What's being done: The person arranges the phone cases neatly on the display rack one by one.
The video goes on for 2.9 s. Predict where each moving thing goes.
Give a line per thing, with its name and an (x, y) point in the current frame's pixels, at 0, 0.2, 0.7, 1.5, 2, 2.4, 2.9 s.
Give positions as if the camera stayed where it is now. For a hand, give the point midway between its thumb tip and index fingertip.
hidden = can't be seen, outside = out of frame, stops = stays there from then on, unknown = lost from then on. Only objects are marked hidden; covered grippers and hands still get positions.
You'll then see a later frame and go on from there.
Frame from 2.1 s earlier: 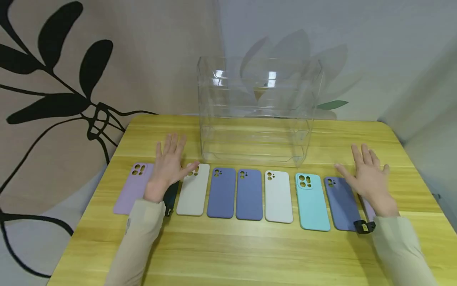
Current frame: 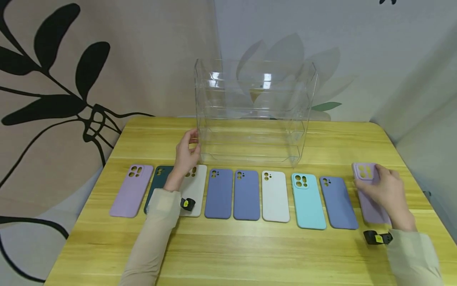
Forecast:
lilac phone case: (371, 193) (369, 188) (355, 175) (327, 150) (290, 132) (256, 113) (229, 83)
right hand: (363, 173) (361, 168) (347, 156) (320, 131) (284, 113) (250, 93) (225, 61)

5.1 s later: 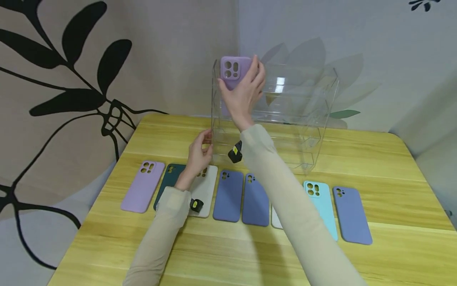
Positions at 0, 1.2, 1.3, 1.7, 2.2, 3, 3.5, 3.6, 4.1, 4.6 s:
periwinkle blue phone case: (352, 214) (352, 214) (352, 214) (352, 214) (352, 214) (352, 214) (355, 216) (356, 215) (357, 215) (356, 204)
right hand: (233, 68) (263, 117) (266, 121) (282, 140) (310, 159) (342, 186) (344, 195) (344, 195) (347, 194) (347, 183)

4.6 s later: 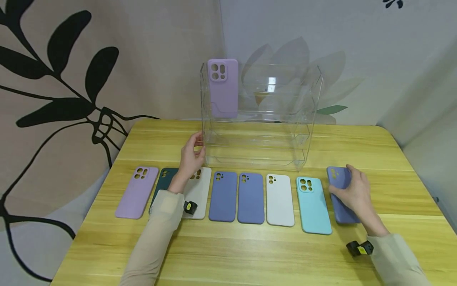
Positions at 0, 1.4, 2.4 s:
periwinkle blue phone case: (344, 195) (286, 142) (261, 84)
right hand: (336, 176) (278, 125) (259, 65)

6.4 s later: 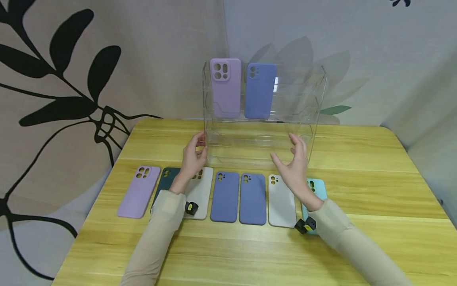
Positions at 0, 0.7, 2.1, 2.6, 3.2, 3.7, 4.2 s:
turquoise phone case: (316, 206) (316, 206) (317, 206) (319, 207) (318, 206) (305, 192) (290, 162)
right hand: (276, 144) (297, 171) (303, 186) (305, 187) (304, 185) (292, 170) (280, 142)

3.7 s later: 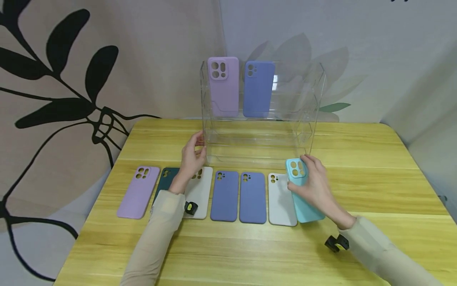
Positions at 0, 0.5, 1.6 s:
turquoise phone case: (305, 191) (289, 161) (291, 81)
right hand: (291, 169) (279, 141) (291, 59)

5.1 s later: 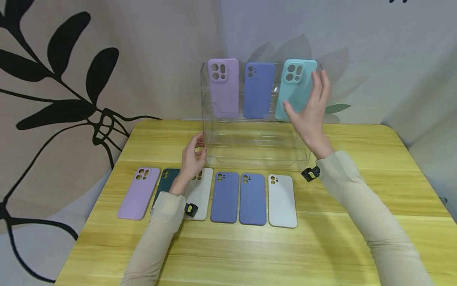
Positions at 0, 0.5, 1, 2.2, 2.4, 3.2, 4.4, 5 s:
white phone case: (282, 201) (282, 201) (282, 201) (282, 201) (283, 200) (284, 201) (274, 186) (247, 151)
right hand: (295, 86) (293, 116) (290, 144) (273, 180) (272, 181) (270, 183) (257, 167) (235, 131)

